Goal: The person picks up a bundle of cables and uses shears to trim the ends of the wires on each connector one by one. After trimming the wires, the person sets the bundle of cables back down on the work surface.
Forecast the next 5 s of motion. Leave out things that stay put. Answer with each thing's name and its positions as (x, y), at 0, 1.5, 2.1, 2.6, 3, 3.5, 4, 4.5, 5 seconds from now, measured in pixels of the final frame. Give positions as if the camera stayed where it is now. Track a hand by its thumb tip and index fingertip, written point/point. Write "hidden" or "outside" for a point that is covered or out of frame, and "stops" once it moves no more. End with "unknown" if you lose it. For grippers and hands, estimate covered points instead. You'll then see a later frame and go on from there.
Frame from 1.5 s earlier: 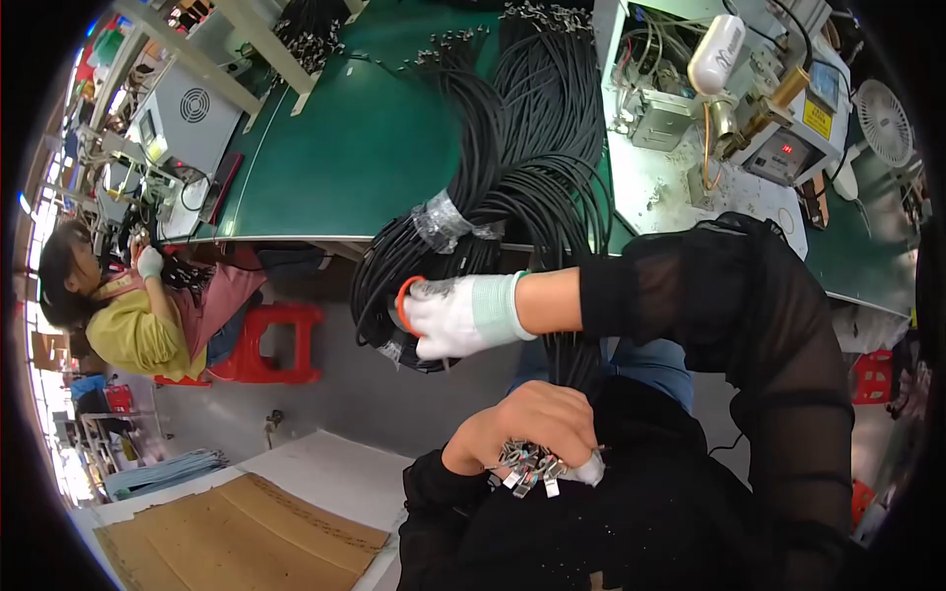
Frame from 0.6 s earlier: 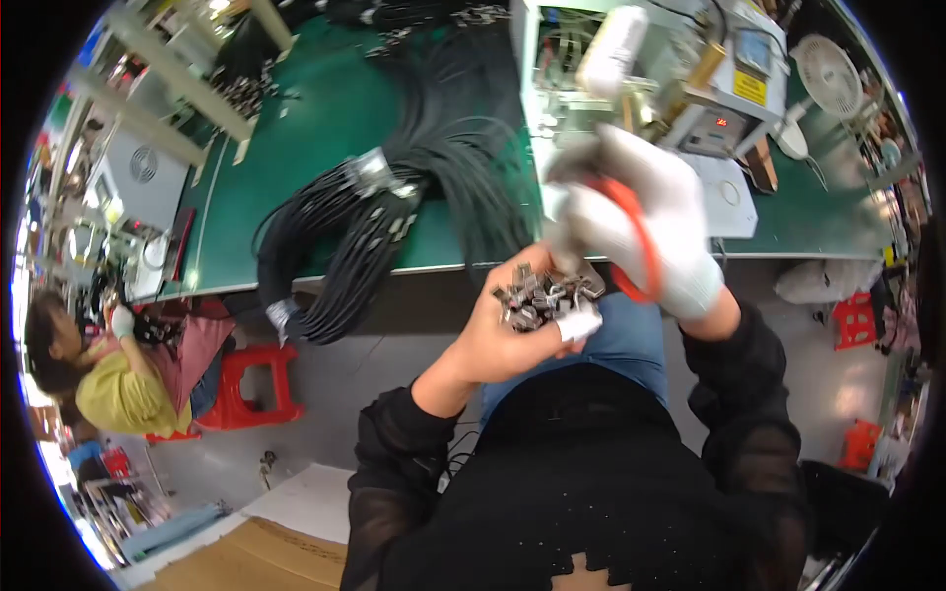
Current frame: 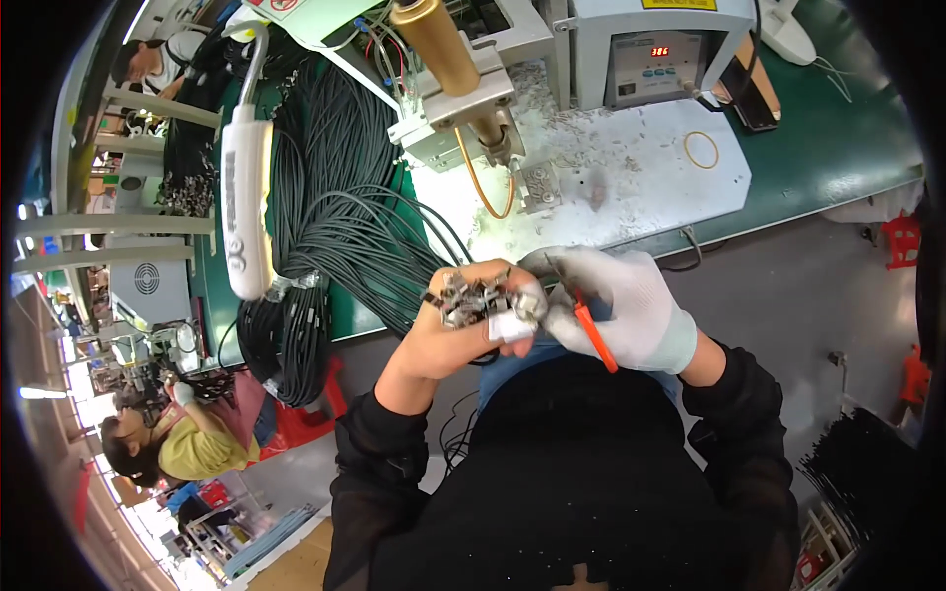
orange-handled shears: (587, 319) (575, 331) (569, 321) (579, 337) (575, 323) (580, 174) (556, 163) stops
bundle of black cables with metal connectors: (470, 301) (462, 356) (463, 294) (468, 288) (463, 278) (449, 179) (449, 179) (453, 194) (452, 188)
left hand: (536, 330)/(531, 316) (527, 360)/(531, 335) (523, 298)/(506, 285) (522, 285)/(500, 269) (521, 281)/(506, 274) (475, 178)/(479, 188) (495, 188)/(490, 179) stops
right hand: (563, 310)/(542, 273) (533, 348)/(540, 338) (569, 309)/(563, 272) (547, 327)/(551, 303) (542, 330)/(540, 313) (548, 167)/(561, 195) (517, 161)/(537, 186) stops

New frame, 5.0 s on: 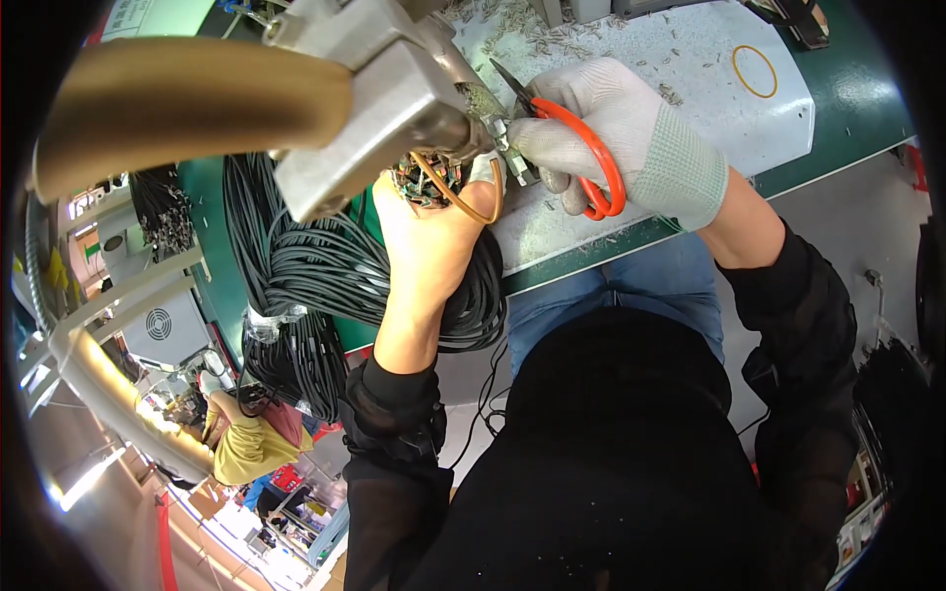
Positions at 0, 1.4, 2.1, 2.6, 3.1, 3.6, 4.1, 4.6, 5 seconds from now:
orange-handled shears: (568, 127) (664, 330) (632, 368) (615, 359) (625, 220) (565, 136) (563, 125) (579, 142) (696, 299)
bundle of black cables with metal connectors: (427, 180) (523, 362) (529, 371) (512, 353) (414, 222) (415, 173) (425, 187) (422, 190) (435, 272)
left hand: (490, 177)/(480, 151) (583, 350)/(568, 317) (574, 342)/(554, 323) (571, 331)/(538, 298) (473, 221)/(467, 238) (476, 177)/(471, 192) (481, 171)/(472, 180) (480, 190)/(485, 186) (482, 283)/(488, 252)
right hand: (513, 143)/(541, 158) (628, 344)/(630, 328) (599, 364)/(607, 339) (593, 334)/(603, 314) (587, 231)/(604, 235) (513, 137)/(548, 165) (515, 145)/(544, 161) (540, 152)/(560, 168) (668, 276)/(682, 264)

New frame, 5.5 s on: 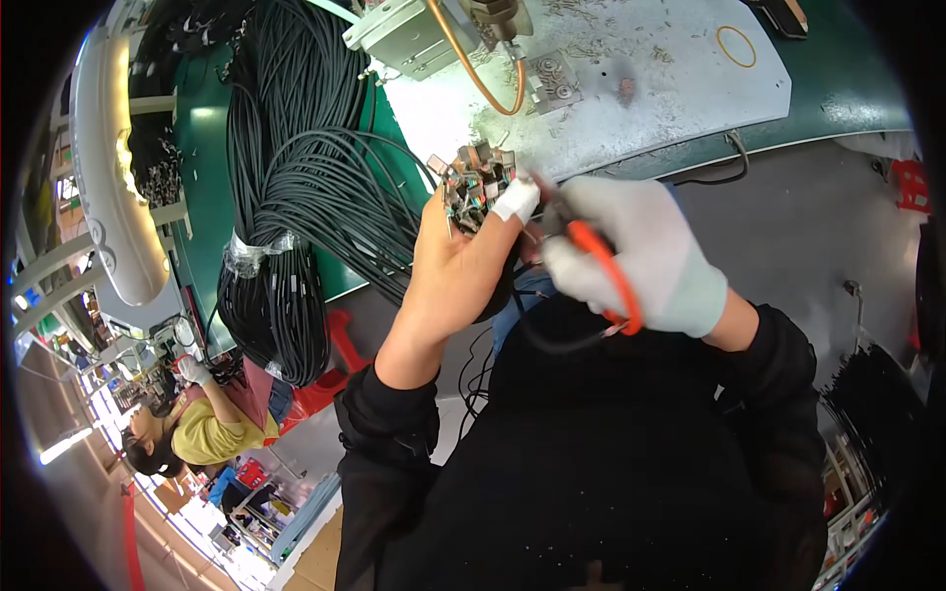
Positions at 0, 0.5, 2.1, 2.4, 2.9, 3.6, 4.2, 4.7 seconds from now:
orange-handled shears: (593, 251) (659, 201) (593, 239) (604, 234) (642, 118) (540, 27) (534, 27) (531, 30)
bundle of black cables with metal connectors: (473, 189) (520, 219) (456, 197) (454, 188) (412, 136) (401, 67) (407, 80) (410, 91)
left hand: (524, 195)/(520, 175) (566, 233)/(547, 180) (533, 191)/(499, 170) (525, 181)/(501, 163) (462, 138)/(465, 136) (455, 76)/(448, 80) (461, 80)/(448, 72) (458, 77)/(440, 71)
right hand: (559, 248)/(565, 232) (633, 183)/(621, 211) (572, 197)/(581, 178) (576, 230)/(570, 229) (602, 108)/(620, 130) (492, 28)/(521, 53) (483, 35)/(510, 57) (483, 38)/(511, 63)

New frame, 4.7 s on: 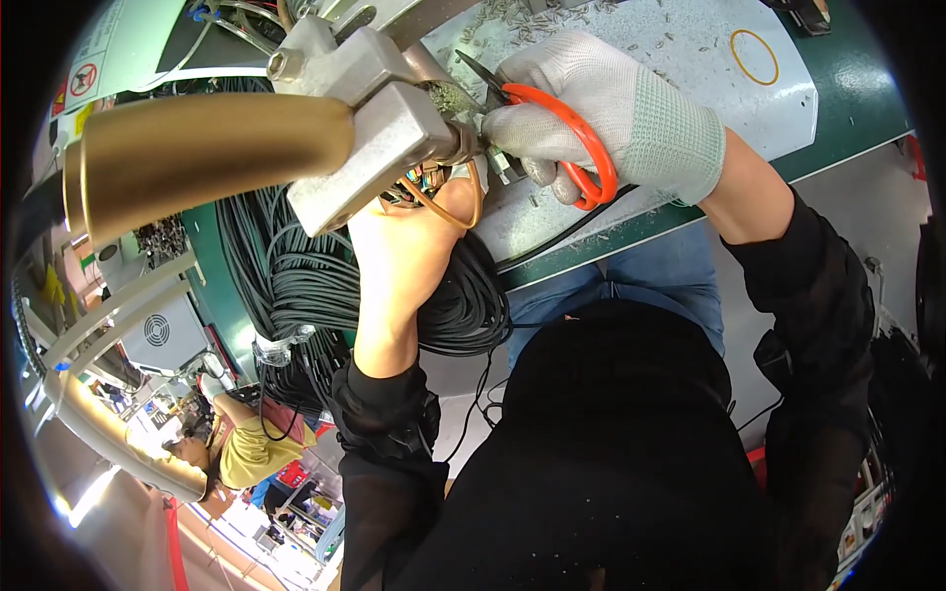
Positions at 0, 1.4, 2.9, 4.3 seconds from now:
orange-handled shears: (548, 114) (588, 322) (620, 345) (594, 338)
bundle of black cables with metal connectors: (409, 192) (478, 327) (466, 317) (462, 276)
left hand: (463, 168)/(441, 160) (544, 334)/(534, 297) (547, 318)/(527, 295) (523, 279)/(512, 264)
right hand: (489, 136)/(525, 157) (566, 328)/(571, 293) (603, 325)/(604, 295) (567, 320)/(571, 314)

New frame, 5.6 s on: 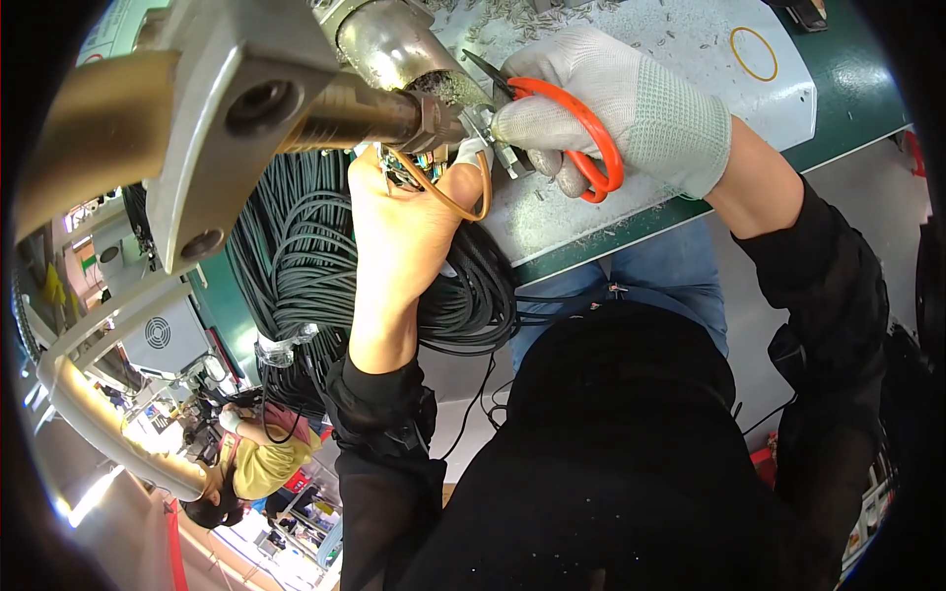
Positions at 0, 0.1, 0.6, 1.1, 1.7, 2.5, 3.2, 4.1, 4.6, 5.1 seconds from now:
orange-handled shears: (553, 103) (557, 100) (553, 105) (678, 214) (642, 301) (682, 305) (667, 314) (622, 292) (640, 327) (637, 343)
bundle of black cables with metal connectors: (412, 167) (415, 166) (420, 180) (396, 242) (480, 305) (557, 357) (529, 363) (469, 306) (456, 332) (473, 335)
left hand: (480, 158)/(469, 145) (486, 161)/(470, 147) (481, 163)/(461, 149) (454, 252)/(455, 235) (554, 310)/(537, 271) (573, 310)/(593, 309) (547, 315)/(560, 300) (541, 292)/(513, 286) (531, 290)/(500, 265) (544, 301)/(515, 264)
right hand: (494, 135)/(533, 149) (499, 127)/(539, 143) (507, 140)/(544, 151) (639, 205)/(664, 194) (597, 317)/(618, 307) (634, 278)/(626, 313) (609, 310)/(647, 347) (634, 268)/(610, 234) (596, 367)/(626, 350) (606, 334)/(629, 316)

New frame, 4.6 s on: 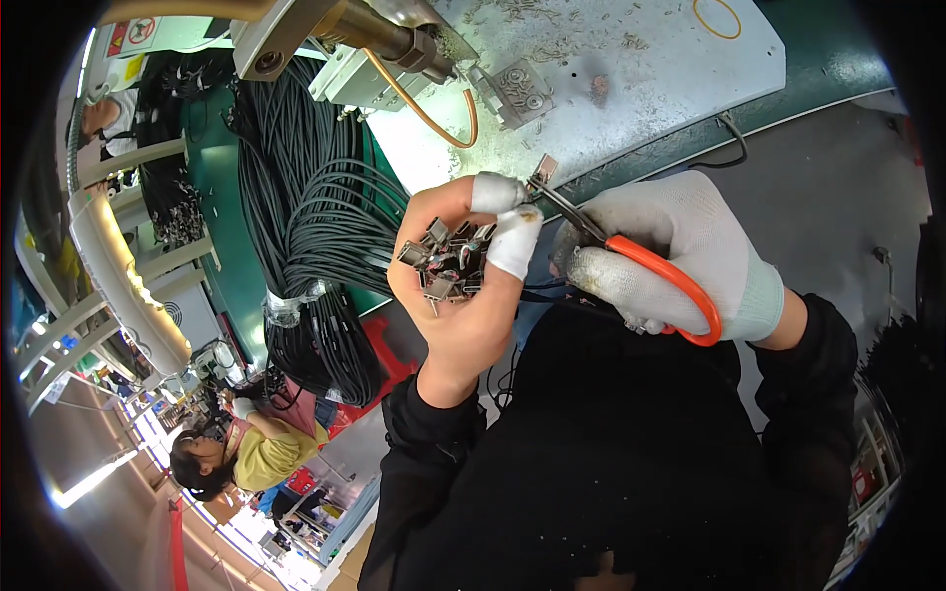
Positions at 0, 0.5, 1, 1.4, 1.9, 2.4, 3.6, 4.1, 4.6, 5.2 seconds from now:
orange-handled shears: (627, 251) (626, 269) (622, 258) (608, 250) (553, 75) (540, 56) (578, 137) (603, 182) (625, 148) (780, 214)
bundle of black cables with metal connectors: (449, 259) (466, 264) (459, 239) (460, 219) (412, 132) (412, 120) (438, 186) (454, 249) (446, 248) (396, 214)
left hand: (520, 220)/(490, 195) (534, 233)/(504, 196) (537, 218)/(504, 179) (539, 204)/(515, 188) (450, 124)/(453, 128) (473, 112)/(464, 99) (480, 185)/(486, 181) (514, 241)/(500, 217) (515, 236)/(500, 206) (443, 200)/(446, 188)
right hand: (585, 289)/(617, 281) (594, 259)/(615, 243) (576, 264)/(598, 258) (587, 233)/(586, 224) (502, 69)/(540, 95) (484, 57)/(528, 94) (534, 148)/(569, 172) (559, 199)/(564, 211) (569, 138)/(575, 147) (775, 173)/(758, 182)

